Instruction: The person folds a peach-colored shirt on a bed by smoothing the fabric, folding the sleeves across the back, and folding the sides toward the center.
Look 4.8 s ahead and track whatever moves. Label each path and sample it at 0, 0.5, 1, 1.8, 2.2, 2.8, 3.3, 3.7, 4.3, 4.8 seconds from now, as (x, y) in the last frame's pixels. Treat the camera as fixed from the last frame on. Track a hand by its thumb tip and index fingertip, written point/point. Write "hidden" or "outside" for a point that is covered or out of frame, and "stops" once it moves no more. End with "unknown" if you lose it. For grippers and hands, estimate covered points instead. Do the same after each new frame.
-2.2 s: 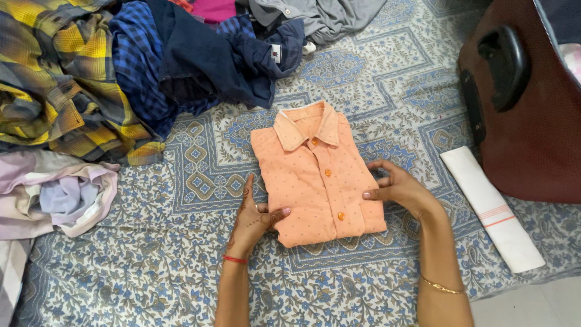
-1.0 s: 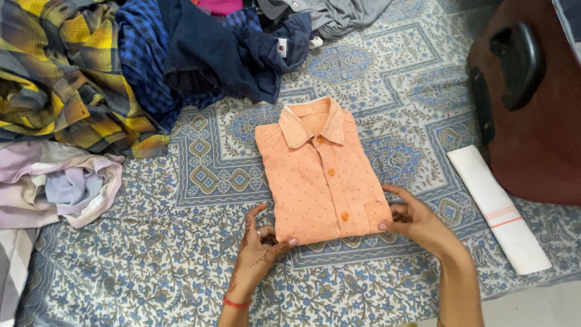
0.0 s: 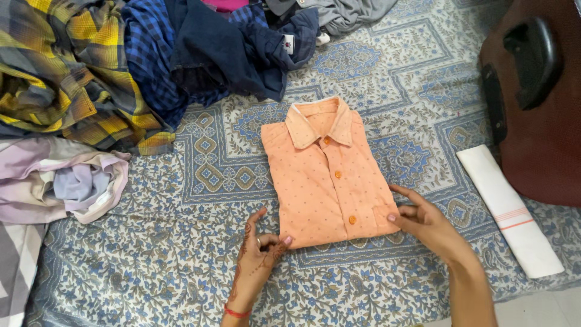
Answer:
left hand: (291, 240)/(264, 210) (290, 219)/(292, 218) (288, 195)/(288, 200) (278, 173)/(278, 178) (271, 131)/(274, 141) (336, 117)/(324, 119) (336, 118)/(329, 101) (338, 119)/(340, 105) (342, 120)/(328, 102) (285, 122)/(280, 119)
right hand: (389, 222)/(389, 190) (378, 195)/(376, 200) (370, 172)/(369, 177) (365, 155)/(369, 166) (355, 121)/(354, 127) (352, 129)/(355, 128) (354, 119)/(354, 123) (355, 120)/(352, 115) (349, 130)/(349, 113) (312, 143)/(305, 132)

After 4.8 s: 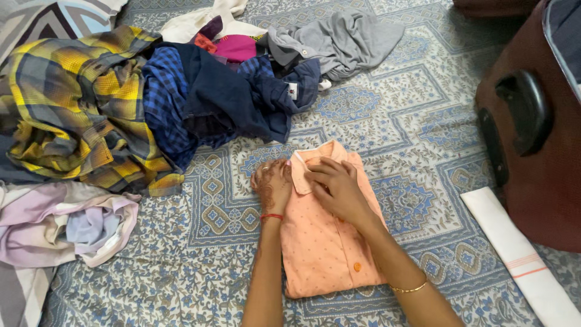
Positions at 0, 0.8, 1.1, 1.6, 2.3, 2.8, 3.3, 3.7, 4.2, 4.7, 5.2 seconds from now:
left hand: (289, 165)/(284, 161) (278, 169)/(275, 169) (274, 167)/(273, 169) (278, 164)/(276, 166) (287, 163)/(285, 165) (287, 164)/(288, 163) (288, 156)/(286, 161) (268, 170)/(268, 166) (273, 166)/(271, 167) (272, 161)/(272, 162) (273, 160)/(270, 151)
right hand: (315, 187)/(308, 176) (312, 185)/(309, 173) (314, 183)/(310, 169) (314, 184)/(311, 170) (315, 183)/(312, 167) (314, 183)/(311, 169) (313, 185)/(311, 171) (309, 186)/(309, 171) (286, 167)/(287, 163) (285, 163)/(288, 162) (285, 161)/(292, 161)

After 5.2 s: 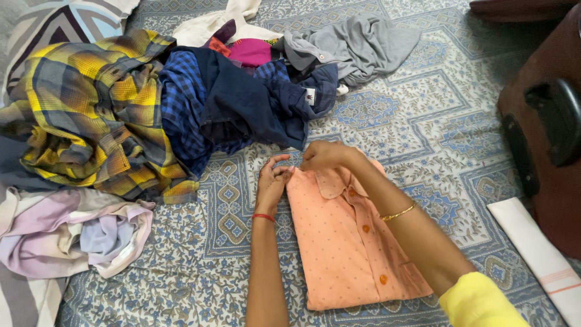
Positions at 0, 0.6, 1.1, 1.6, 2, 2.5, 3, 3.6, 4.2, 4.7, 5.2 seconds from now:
left hand: (293, 167)/(289, 157) (292, 177)/(285, 166) (292, 170)/(292, 162) (306, 171)/(305, 171) (324, 168)/(320, 163) (349, 192)/(342, 186) (345, 193)/(333, 182) (313, 270)/(286, 242) (321, 307)/(300, 270) (337, 260)/(326, 230) (334, 250)/(329, 222)
right hand: (305, 168)/(310, 168) (307, 171)/(309, 169) (356, 152)/(351, 142) (374, 163)/(376, 156) (360, 172)/(361, 161) (360, 192)/(361, 171) (347, 230)/(353, 195) (388, 257)/(382, 228) (409, 297)/(368, 274) (365, 271)/(360, 228) (344, 278)/(342, 228)

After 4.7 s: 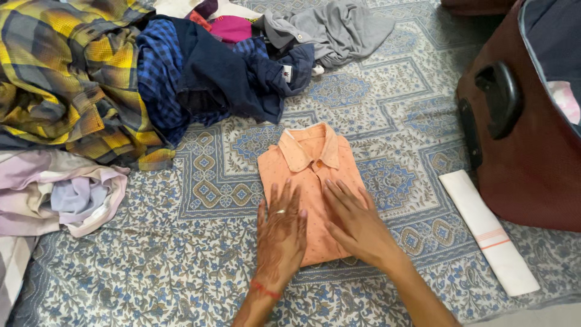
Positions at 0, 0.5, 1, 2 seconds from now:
left hand: (303, 213)/(296, 188) (303, 210)/(300, 185) (303, 211)/(291, 188) (293, 210)/(283, 178)
right hand: (328, 224)/(326, 187) (310, 233)/(312, 191) (351, 185)/(363, 163) (350, 186)/(349, 155)

